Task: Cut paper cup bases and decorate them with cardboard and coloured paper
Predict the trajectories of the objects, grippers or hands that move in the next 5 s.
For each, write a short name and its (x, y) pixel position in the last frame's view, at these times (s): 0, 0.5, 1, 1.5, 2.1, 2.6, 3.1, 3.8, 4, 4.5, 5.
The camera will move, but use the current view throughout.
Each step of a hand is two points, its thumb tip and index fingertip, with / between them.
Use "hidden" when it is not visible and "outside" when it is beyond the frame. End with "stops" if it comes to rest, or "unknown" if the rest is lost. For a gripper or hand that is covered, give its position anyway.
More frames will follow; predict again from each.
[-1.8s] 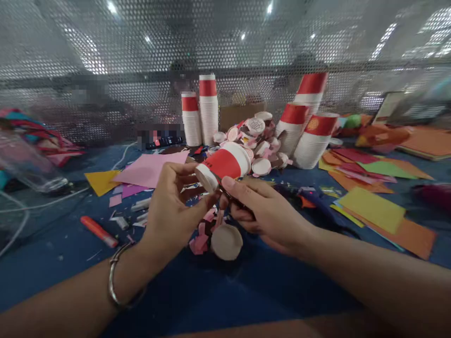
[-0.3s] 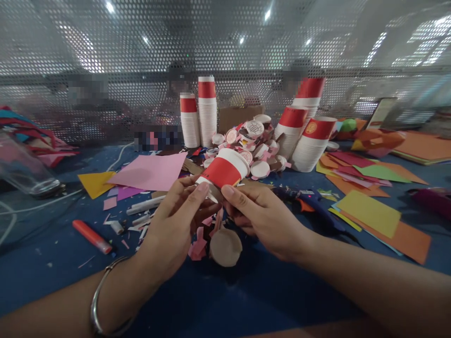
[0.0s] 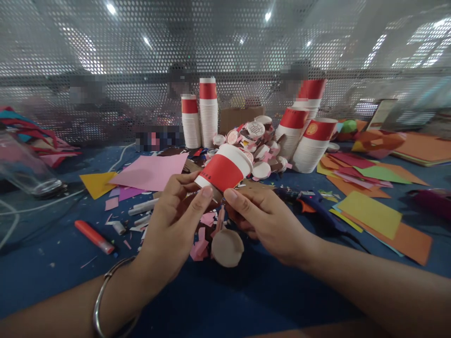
left hand: (212, 187)/(208, 178) (219, 192)/(210, 181) (222, 197)/(212, 182) (221, 192)/(206, 178) (220, 197)/(204, 179) (220, 185)/(219, 170) (222, 192)/(215, 164) (218, 194)/(204, 158) (225, 200)/(216, 164) (220, 190)/(218, 171) (221, 192)/(213, 174)

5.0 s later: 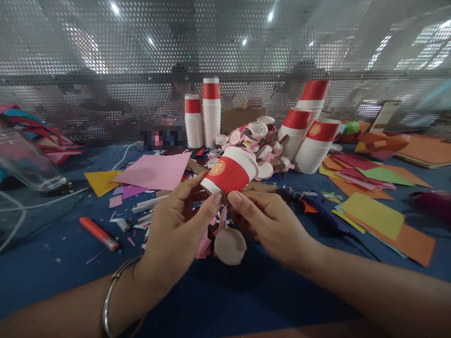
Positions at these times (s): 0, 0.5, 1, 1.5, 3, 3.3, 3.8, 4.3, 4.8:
left hand: (224, 190)/(217, 173) (224, 190)/(212, 166) (226, 192)/(212, 173) (225, 190)/(212, 167) (226, 199)/(220, 162) (223, 183)/(225, 173) (226, 189)/(225, 173) (228, 196)/(224, 167) (224, 186)/(228, 180)

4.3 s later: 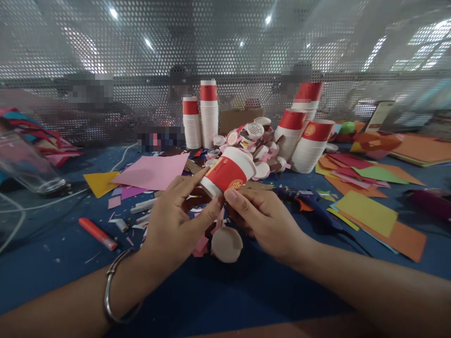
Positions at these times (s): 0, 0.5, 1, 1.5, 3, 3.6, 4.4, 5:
red and white paper cup: (228, 174) (228, 172) (229, 173) (230, 173) (229, 171) (224, 182) stops
left hand: (224, 195)/(221, 167) (220, 186)/(224, 180) (222, 198)/(217, 174) (226, 202)/(219, 172) (229, 200)/(216, 184) (217, 189)/(211, 173) (225, 197)/(210, 182) (227, 201)/(205, 186)

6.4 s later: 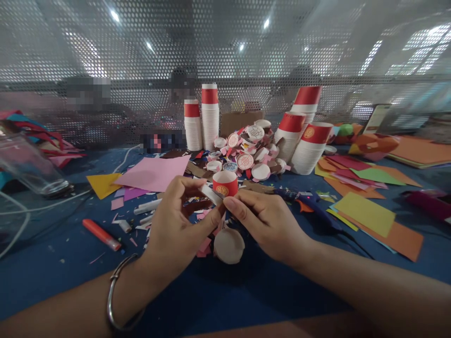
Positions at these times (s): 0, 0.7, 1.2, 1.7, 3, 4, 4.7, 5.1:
small metal scissors: (223, 201) (223, 199) (238, 190) (241, 188) (221, 196) (223, 201) (225, 199) (226, 199)
left hand: (227, 205)/(206, 186) (223, 207)/(206, 187) (227, 204)/(209, 186) (228, 212)/(212, 182) (213, 204)/(217, 179) (211, 206)/(218, 183) (213, 209)/(216, 182) (210, 211)/(217, 184)
right hand: (225, 199)/(243, 223) (224, 201)/(238, 222) (232, 185)/(250, 210) (223, 192)/(232, 201) (221, 195)/(229, 220) (220, 201)/(227, 227) (223, 198)/(241, 219) (225, 196)/(245, 220)

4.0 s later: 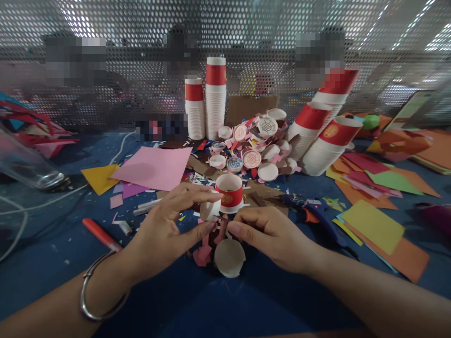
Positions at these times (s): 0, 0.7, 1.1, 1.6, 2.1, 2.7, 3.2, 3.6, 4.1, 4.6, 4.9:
round white paper cup base: (210, 207) (212, 212) (211, 212) (212, 215) (210, 232) (213, 246) (213, 252) (215, 236) (216, 233) (220, 237) (221, 240)
small metal scissors: (227, 220) (230, 220) (231, 221) (232, 221) (244, 218) (240, 221) (242, 217) (243, 216) (230, 224) (231, 229) (232, 229)
left hand: (214, 223)/(223, 199) (217, 228)/(220, 196) (213, 230)/(222, 200) (214, 233)/(223, 202) (219, 230)/(219, 238) (230, 242)/(227, 247) (231, 251)/(224, 255) (229, 231)/(224, 238) (226, 235)/(222, 246) (231, 242)/(227, 251) (231, 244)/(225, 251)
right hand: (224, 224)/(230, 246) (229, 223)/(246, 241) (231, 224)/(251, 244) (233, 222)/(253, 245) (225, 232)/(242, 231) (223, 237)/(234, 240) (230, 245)/(240, 240) (230, 226)/(241, 235) (227, 238)/(239, 240) (228, 244)/(248, 249) (230, 242)/(248, 249)

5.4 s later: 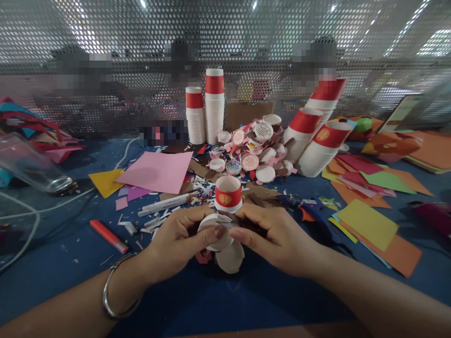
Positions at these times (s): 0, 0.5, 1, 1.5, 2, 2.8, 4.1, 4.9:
round white paper cup base: (216, 232) (217, 233) (220, 235) (219, 235) (215, 228) (219, 229) (228, 229) (216, 215)
small metal scissors: (230, 222) (230, 222) (233, 224) (232, 222) (236, 208) (236, 213) (247, 210) (234, 220)
left hand: (227, 231)/(223, 237) (228, 233)/(224, 242) (230, 235)/(226, 239) (231, 234)/(228, 239) (229, 231)/(225, 229) (234, 234)/(229, 236) (232, 250)/(233, 208) (224, 237)/(217, 206)
right hand: (228, 233)/(245, 238) (231, 233)/(245, 241) (233, 235)/(246, 244) (234, 230)/(253, 244) (234, 222)/(252, 232) (238, 222)/(254, 236) (239, 227)/(242, 223) (232, 233)/(237, 238)

